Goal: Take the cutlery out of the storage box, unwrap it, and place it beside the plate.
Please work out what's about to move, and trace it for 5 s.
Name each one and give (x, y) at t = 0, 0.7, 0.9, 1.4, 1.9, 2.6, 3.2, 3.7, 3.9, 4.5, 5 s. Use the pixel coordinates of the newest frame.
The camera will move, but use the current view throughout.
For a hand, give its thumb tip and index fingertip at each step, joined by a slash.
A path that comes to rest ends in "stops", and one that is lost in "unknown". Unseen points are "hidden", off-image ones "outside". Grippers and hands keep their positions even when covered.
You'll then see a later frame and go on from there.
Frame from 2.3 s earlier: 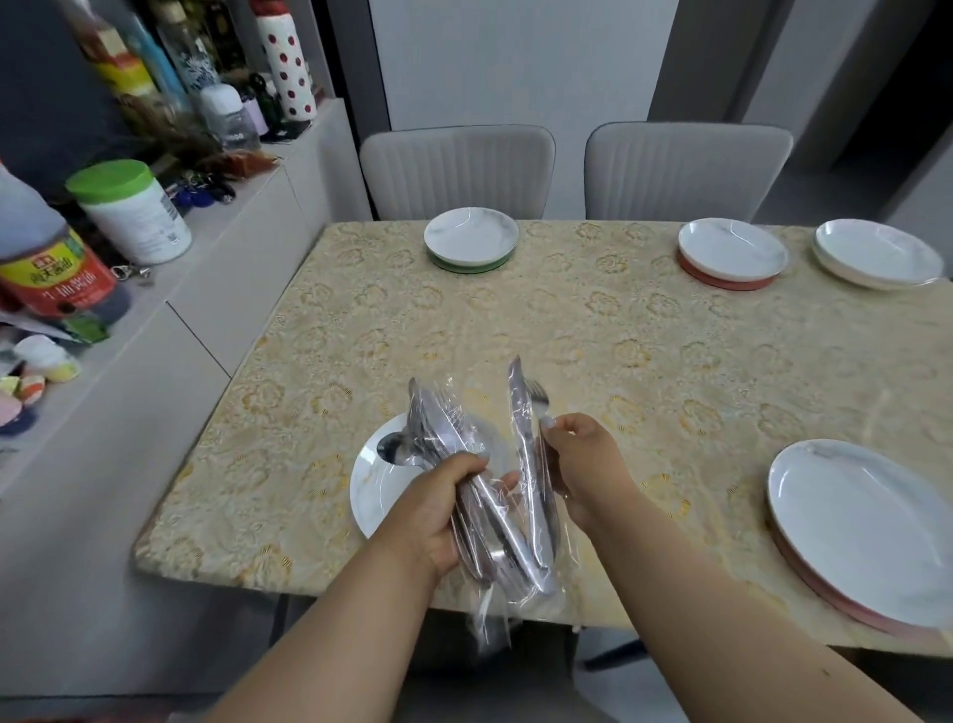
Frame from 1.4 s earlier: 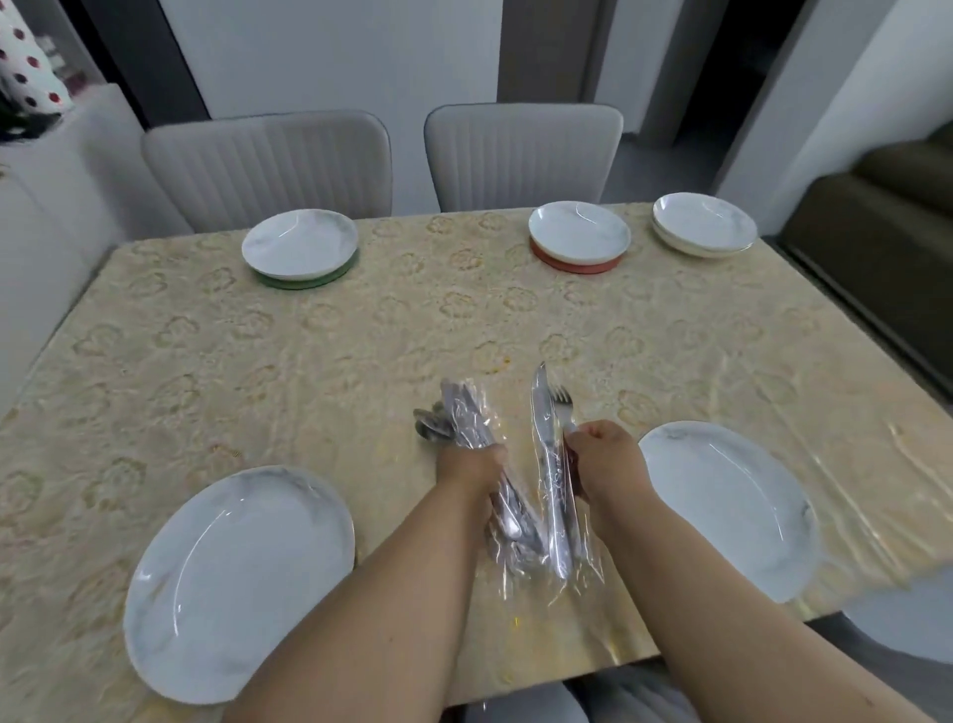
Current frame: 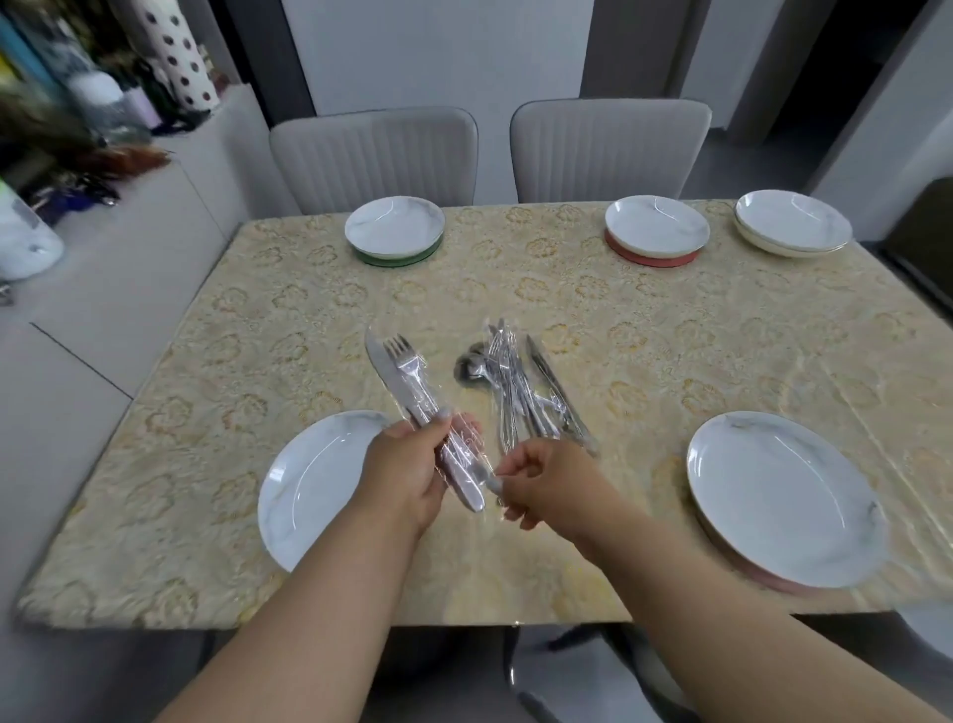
silver table knife: (423, 419) (370, 458) (371, 461) (393, 484) (451, 483) (449, 519) (436, 522) (424, 538) stops
silver fork: (433, 405) (381, 437) (382, 441) (332, 413) (255, 394) (324, 440) (353, 450) (356, 442) (357, 444) (359, 444) (389, 446)
clear plastic wrappers: hidden hidden hidden hidden (322, 423) (356, 473) (385, 493) (375, 445) (368, 446) (366, 441) (357, 429)
left hand: (450, 413)/(463, 419) (393, 429)/(398, 417) (397, 437)/(403, 426) (348, 407)/(359, 404) (275, 395)/(288, 390) (329, 437)/(347, 429) (362, 448)/(372, 444) (369, 436)/(377, 430) (372, 443)/(379, 437) (374, 441)/(382, 432) (343, 402)/(357, 396)
right hand: (483, 482)/(501, 481) (454, 491)/(455, 495) (460, 518)/(452, 521) (442, 505)/(420, 523) (494, 485)/(491, 526) (443, 535)/(458, 544) (447, 511)/(463, 517) (425, 481)/(417, 481) (419, 476)/(423, 490) (407, 483)/(410, 492) (445, 482)/(435, 492)

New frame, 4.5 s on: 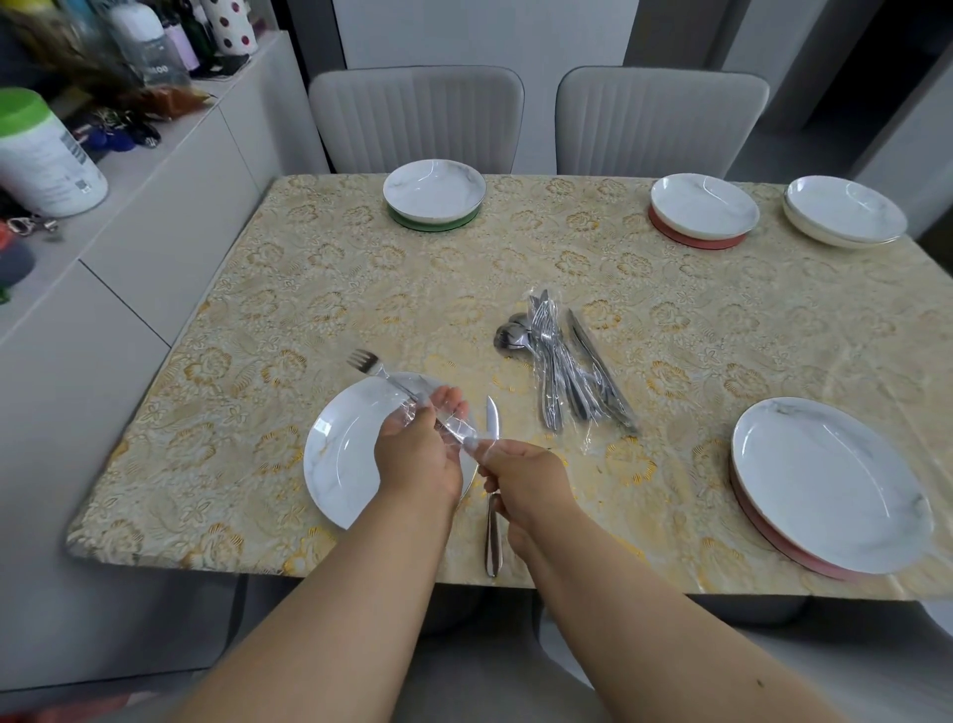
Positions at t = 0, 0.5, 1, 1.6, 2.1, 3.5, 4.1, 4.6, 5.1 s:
silver fork: (417, 401) (448, 405) (481, 443) (522, 477) (512, 479) (516, 524) (548, 461) (524, 436) (530, 456)
clear plastic wrappers: (421, 400) (413, 387) (402, 376) (390, 388) (391, 391) (704, 357) (688, 367) stops
left hand: (428, 401)/(436, 392) (398, 359)/(414, 354) (391, 351)/(398, 342) (393, 386)/(403, 379) (389, 391)/(406, 381) (534, 406)/(529, 395) (554, 455)/(552, 444) (534, 482)/(545, 461) (521, 496)/(533, 481)
right hand: (463, 443)/(469, 451) (506, 443)/(494, 453) (511, 469)/(496, 493) (520, 514)/(521, 509) (517, 514)/(532, 504) (684, 363)/(720, 355) (560, 353)/(553, 348) (560, 342)/(547, 337) (560, 471)/(565, 476)

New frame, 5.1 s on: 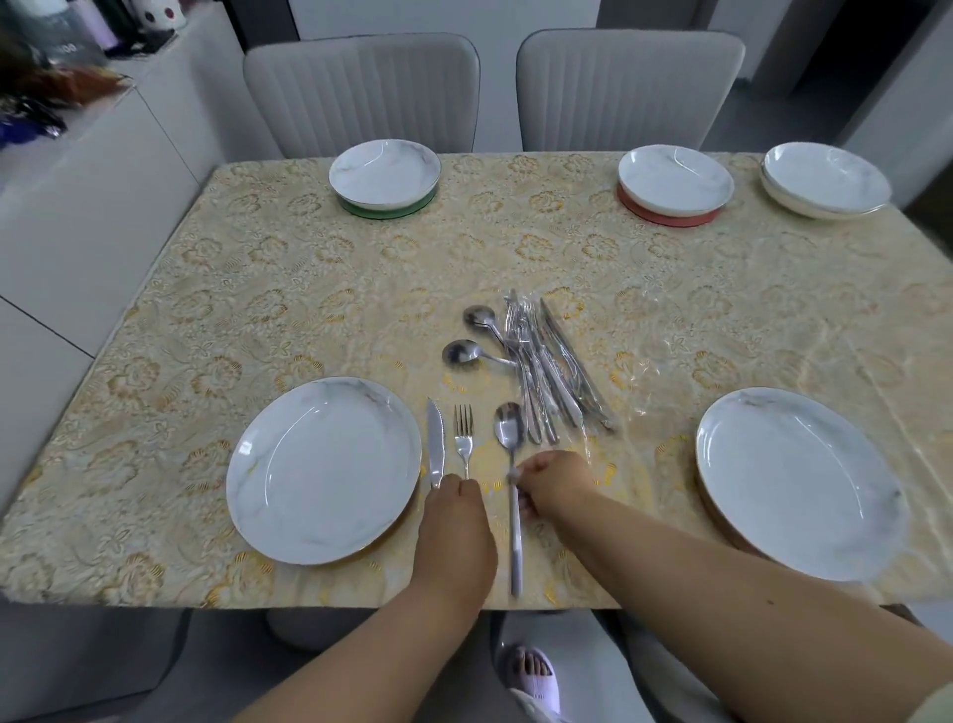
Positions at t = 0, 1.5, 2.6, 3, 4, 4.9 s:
silver fork: (466, 470) (473, 494) stops
silver table knife: hidden hidden (457, 350) (500, 364) (893, 421) outside
silver fork: hidden hidden (405, 347) (427, 340) (570, 376) (794, 423)
clear plastic wrappers: hidden hidden hidden hidden (613, 400) (821, 443)
left hand: (467, 509)/(481, 491) (498, 390)/(503, 387) (428, 333)/(438, 329) (449, 328)/(455, 317) (593, 362)/(598, 352) (815, 413)/(836, 411)
right hand: (511, 478)/(513, 485) (568, 378)/(571, 393) (541, 395)/(546, 410) (553, 420)/(558, 433) (810, 432)/(805, 467) (921, 498)/(900, 497)

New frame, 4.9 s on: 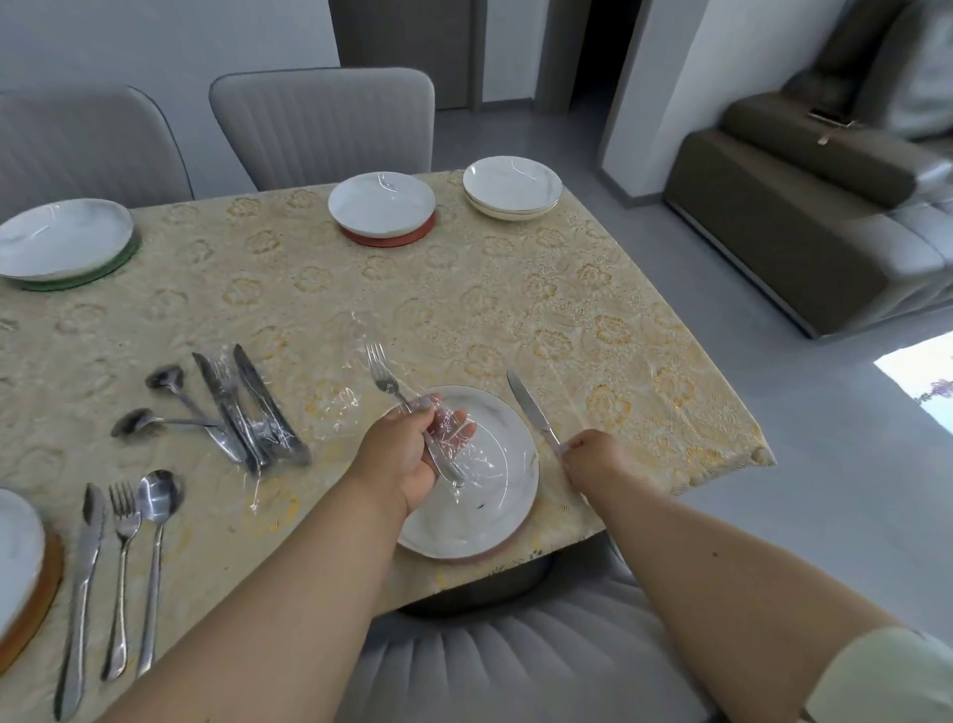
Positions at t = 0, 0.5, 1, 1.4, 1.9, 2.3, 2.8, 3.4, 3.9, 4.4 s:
silver table knife: (554, 441) (552, 441) (551, 442) (539, 391) stops
silver fork: (417, 420) (417, 422) (427, 418) (438, 402) (389, 372) (382, 377) (416, 383) (450, 385) (489, 394) (583, 421)
clear plastic wrappers: (442, 432) (444, 435) (459, 440) (461, 414) (405, 368) (398, 373) (392, 376) (408, 344) (382, 334) (412, 362)
left hand: (435, 406)/(448, 401) (437, 408)/(450, 401) (448, 407)/(460, 401) (453, 387)/(467, 389) (384, 348)/(400, 334) (378, 359)/(394, 342) (373, 361)/(383, 342) (404, 349)/(421, 331) (403, 347)/(420, 330) (408, 360)/(426, 345)
right hand: (570, 451)/(560, 454) (575, 455)/(571, 446) (556, 451)/(562, 455) (553, 394)/(563, 403) (459, 412)/(462, 408) (457, 415)/(450, 417) (497, 410)/(500, 405) (489, 408)/(514, 398) (518, 417)/(520, 436) (594, 451)/(597, 442)

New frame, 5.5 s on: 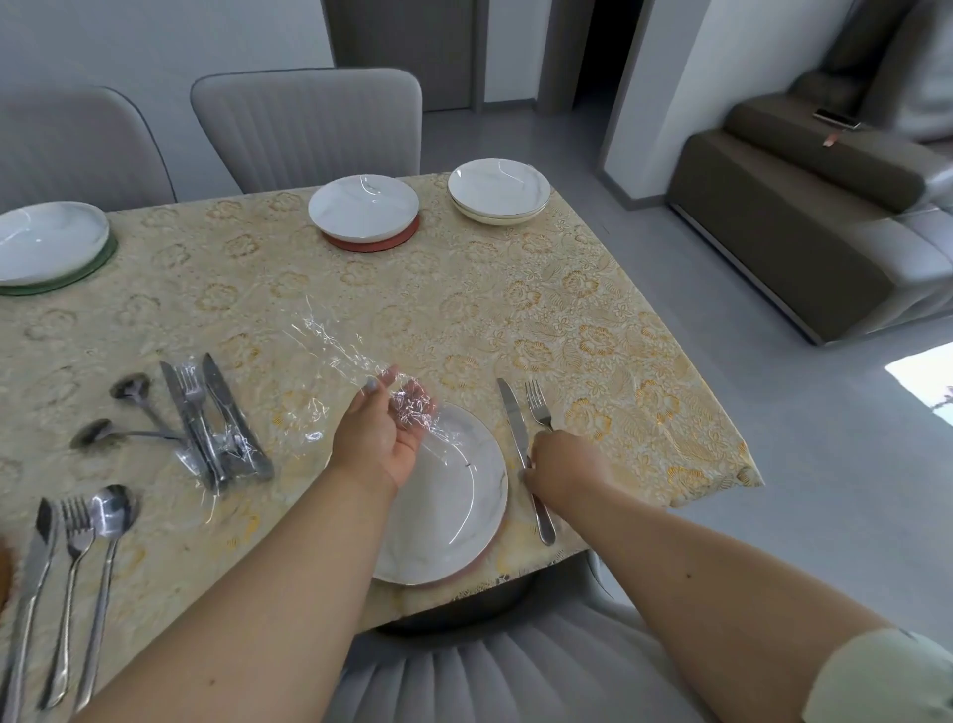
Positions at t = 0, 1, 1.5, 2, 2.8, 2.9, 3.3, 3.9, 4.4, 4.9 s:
silver fork: (546, 425) (551, 450) (534, 433) (534, 433) (534, 433) (534, 433) (534, 433) (534, 433) (534, 433) (548, 450)
silver spoon: (138, 434) (138, 434) (138, 434) (138, 434) (136, 420) (125, 387) (280, 311) (607, 441) (586, 439) (563, 411)
clear plastic wrappers: (392, 391) (378, 391) (317, 383) (303, 378) stops
left hand: (382, 383)/(402, 370) (370, 387)/(395, 376) (280, 393)/(298, 402) (156, 443)/(152, 450) (92, 429)/(112, 442) (88, 424)/(113, 445) (220, 405)/(229, 409) (463, 410)/(477, 414) (450, 406)/(465, 410) (427, 413)/(444, 413)
right hand: (524, 465)/(536, 460) (572, 459)/(565, 453) (325, 398)/(338, 414) (219, 416)/(229, 400) (181, 419)/(186, 412) (160, 405)/(166, 414) (304, 323)/(288, 329) (622, 454)/(619, 436) (608, 461)/(606, 450) (547, 442)/(554, 437)

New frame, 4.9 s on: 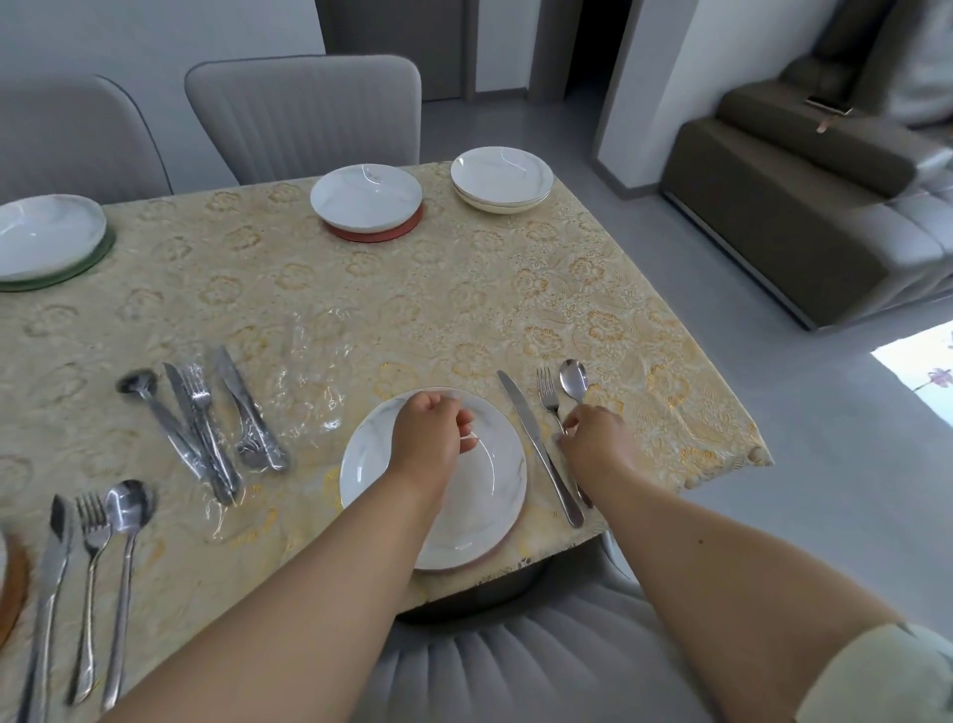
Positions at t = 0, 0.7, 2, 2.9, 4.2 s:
bundle of plastic-wrapped cutlery: (213, 426) (213, 426) (232, 428) (216, 410) (700, 336)
silver spoon: (578, 397) (587, 431) (515, 431) (515, 431) hidden
left hand: (447, 400)/(464, 400) (436, 403)/(454, 402) (193, 432)/(210, 442) (167, 381)/(185, 386) (736, 286)/(773, 312)
right hand: (563, 428)/(569, 423) (606, 441)/(594, 433) (230, 433)/(236, 427) (165, 407)/(170, 410) (765, 313)/(782, 317)

